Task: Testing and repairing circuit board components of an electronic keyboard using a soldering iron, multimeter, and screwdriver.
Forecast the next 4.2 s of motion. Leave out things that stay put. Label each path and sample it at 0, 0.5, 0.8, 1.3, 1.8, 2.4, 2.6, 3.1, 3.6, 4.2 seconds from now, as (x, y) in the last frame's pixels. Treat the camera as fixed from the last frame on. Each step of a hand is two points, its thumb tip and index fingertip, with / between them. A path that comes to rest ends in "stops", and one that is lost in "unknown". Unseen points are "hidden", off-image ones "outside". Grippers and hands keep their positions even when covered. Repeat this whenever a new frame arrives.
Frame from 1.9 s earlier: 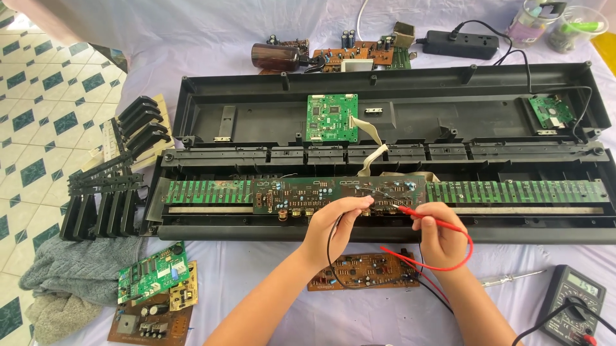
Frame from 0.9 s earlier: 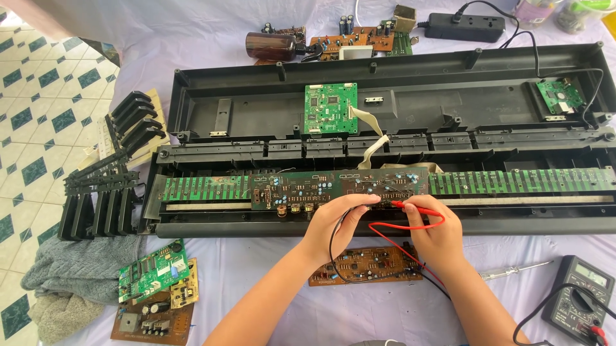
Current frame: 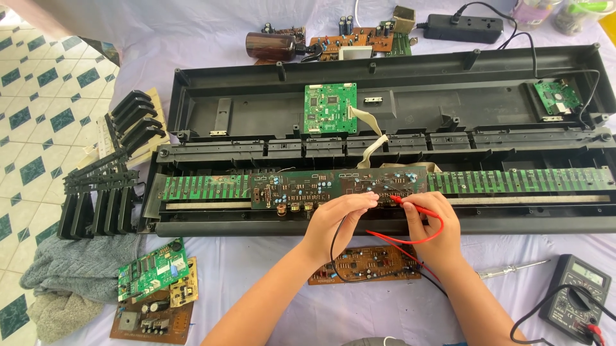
red multimeter probe: (404, 202) (403, 201) (405, 202) (375, 210) (320, 187) (318, 193) (317, 193) (316, 195) (313, 188) (313, 189)
black multimeter probe: (358, 202) (361, 203) (360, 203) (317, 206) (281, 203) (267, 206) (268, 208) (270, 209) (266, 209) (264, 206)
left hand: (367, 207)/(376, 206) (369, 208)/(381, 206) (368, 208)/(378, 205) (323, 205)/(332, 195) (280, 204)/(290, 198) (267, 205)/(278, 204) (270, 205)/(279, 205) (276, 205)/(280, 203) (274, 206)/(281, 200) (273, 203)/(274, 196)
right hand: (407, 201)/(403, 204) (407, 201)/(403, 204) (408, 200)/(404, 202) (394, 213)/(381, 212) (321, 184)/(319, 188) (319, 190)/(316, 193) stops

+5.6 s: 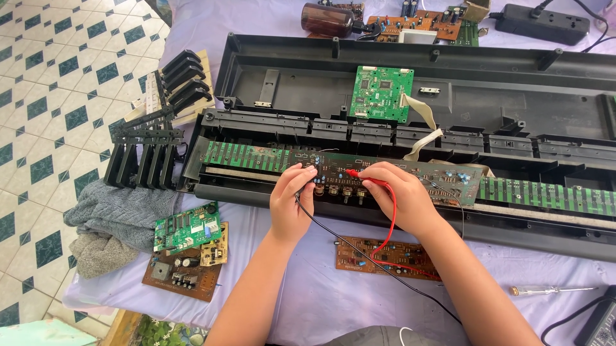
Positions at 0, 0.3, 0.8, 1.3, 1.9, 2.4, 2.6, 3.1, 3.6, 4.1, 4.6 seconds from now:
red multimeter probe: (358, 174) (358, 174) (358, 174) (358, 174) (355, 174) (356, 174) (356, 174) (364, 184) (359, 247) outside outside
black multimeter probe: (305, 185) (306, 185) (306, 185) (309, 185) (309, 186) (310, 186) (310, 187) (319, 201) (353, 246) outside outside
left hand: (312, 181)/(316, 171) (312, 180)/(317, 171) (313, 182)/(319, 174) (315, 184)/(322, 177) (317, 184)/(323, 175) (317, 185)/(323, 175) (315, 187)/(322, 176) (330, 208)/(333, 188) (361, 247)/(357, 214) (384, 247)/(393, 230) (379, 231)/(387, 225)
right hand: (366, 180)/(359, 177) (366, 180)/(359, 177) (366, 180)/(359, 178) (365, 182)/(358, 179) (364, 182)/(356, 179) (365, 181)/(358, 179) (365, 182)/(357, 179) (361, 191)/(357, 189) (356, 240)/(355, 241) outside outside

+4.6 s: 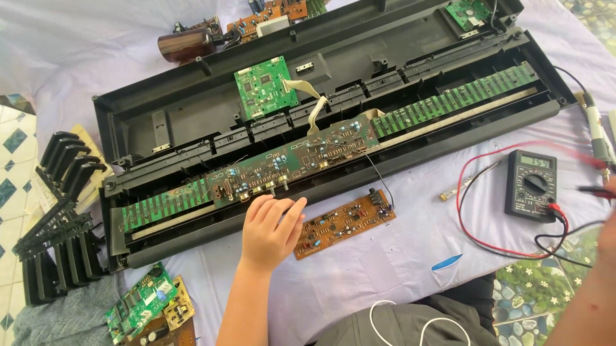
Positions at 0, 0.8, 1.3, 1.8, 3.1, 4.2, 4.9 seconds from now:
red multimeter probe: (597, 163) (567, 164) (527, 155) (379, 230) (371, 226) (365, 228) (360, 230)
black multimeter probe: (595, 190) (547, 172) (531, 173) (380, 254) (330, 248) (328, 247) (312, 260)
left hand: (298, 211)/(303, 203) (297, 213)/(303, 207) (294, 210)/(300, 206) (378, 257)/(380, 236) (340, 243)/(347, 230) (333, 241)/(346, 234) (318, 253)/(327, 245)
right hand: outside/(615, 170) (569, 170)/(560, 157) (550, 173)/(538, 160) (408, 274)/(392, 254) (383, 237)/(376, 230) (374, 239)/(365, 233) (377, 245)/(367, 241)

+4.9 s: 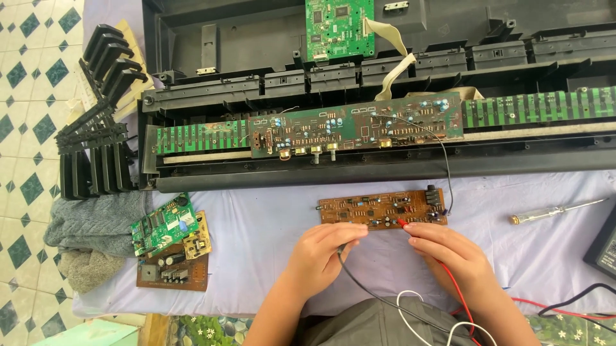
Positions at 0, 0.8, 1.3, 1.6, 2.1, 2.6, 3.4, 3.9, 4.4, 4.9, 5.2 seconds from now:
red multimeter probe: (407, 227) (416, 227) (405, 225) (406, 227) (444, 225) (446, 224) (373, 221) (367, 224) (372, 226) (374, 226) (390, 217)
black multimeter probe: (345, 244) (371, 255) (364, 241) (364, 241) (356, 242) (317, 238) (330, 243) (333, 243) (331, 246) (338, 244) (343, 243)
left hand: (352, 238)/(366, 234) (381, 246)/(389, 235) (375, 233)/(384, 221) (373, 234)/(383, 223) (365, 237)/(366, 227) (330, 231)/(333, 226) (341, 235)/(344, 231) (343, 235)/(346, 232) (343, 237)/(346, 234) (348, 237)/(351, 232) (354, 235)/(358, 229)
right hand: (421, 249)/(411, 242) (428, 244)/(423, 237) (417, 245)/(408, 238) (421, 246)/(411, 237) (466, 237)/(462, 225) (464, 233)/(453, 226) (385, 237)/(373, 233) (378, 245)/(368, 238) (386, 246)/(376, 238) (384, 244)/(375, 238) (405, 239)/(394, 232)

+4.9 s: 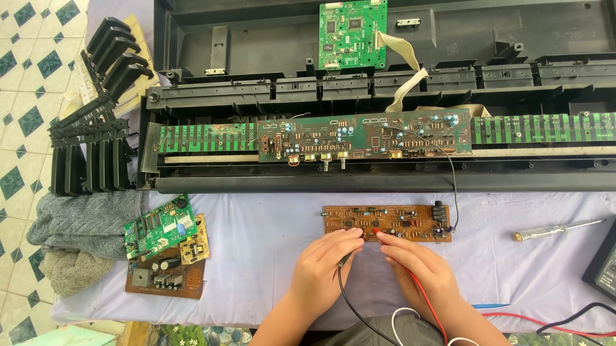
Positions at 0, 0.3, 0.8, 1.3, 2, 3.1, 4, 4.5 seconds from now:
red multimeter probe: (383, 238) (401, 230) (394, 230) (422, 235) (430, 226) (428, 225) (422, 237) (411, 270)
black multimeter probe: (346, 256) (353, 254) (364, 257) (359, 263) (325, 260) (327, 262) (337, 268) (414, 291)
left hand: (357, 249)/(361, 243) (364, 247)/(369, 241) (368, 246)/(379, 239) (364, 248)/(377, 241) (335, 249)/(340, 244) (335, 251)/(340, 246) (348, 261)/(348, 254) (408, 290)/(407, 267)
right hand: (392, 257)/(383, 251) (416, 253)/(404, 246) (402, 251)/(395, 240) (442, 253)/(432, 243) (444, 236)/(431, 233) (442, 238)/(428, 233) (434, 255)/(421, 245) (418, 292)/(408, 276)

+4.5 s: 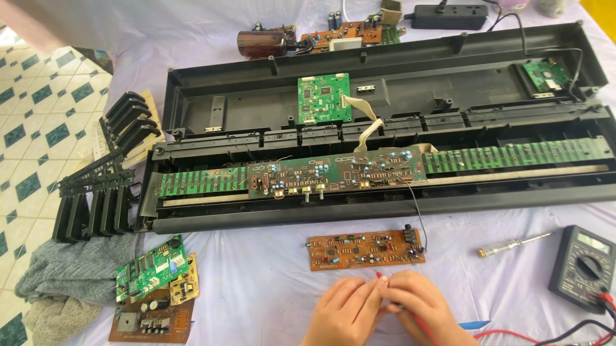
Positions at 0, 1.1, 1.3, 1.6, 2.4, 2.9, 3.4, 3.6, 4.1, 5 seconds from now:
long brown circuit board with a black wire: (367, 249) (370, 262) (371, 263) (363, 268) (377, 273) (369, 263) (366, 260) (368, 259) (367, 257) (341, 246)
clear-handled tester screwdriver: (514, 244) (514, 244) (514, 244) (514, 244) (514, 244) (514, 244) (524, 199) (512, 156) (461, 140) (460, 139)
left hand: (382, 297)/(379, 277) (352, 294)/(328, 267) (352, 292)/(331, 268) (344, 297)/(325, 271) (349, 300)/(331, 275) (341, 282)/(329, 253) (336, 271)/(324, 259) (336, 268)/(322, 259) (338, 264)/(323, 254) (307, 255)/(299, 249)
right hand: (396, 306)/(386, 292) outside outside outside (519, 246)/(523, 236) (600, 255)/(589, 240) (519, 215)/(523, 205) (494, 162)/(506, 141) (459, 137)/(465, 128) (460, 138)/(465, 128)

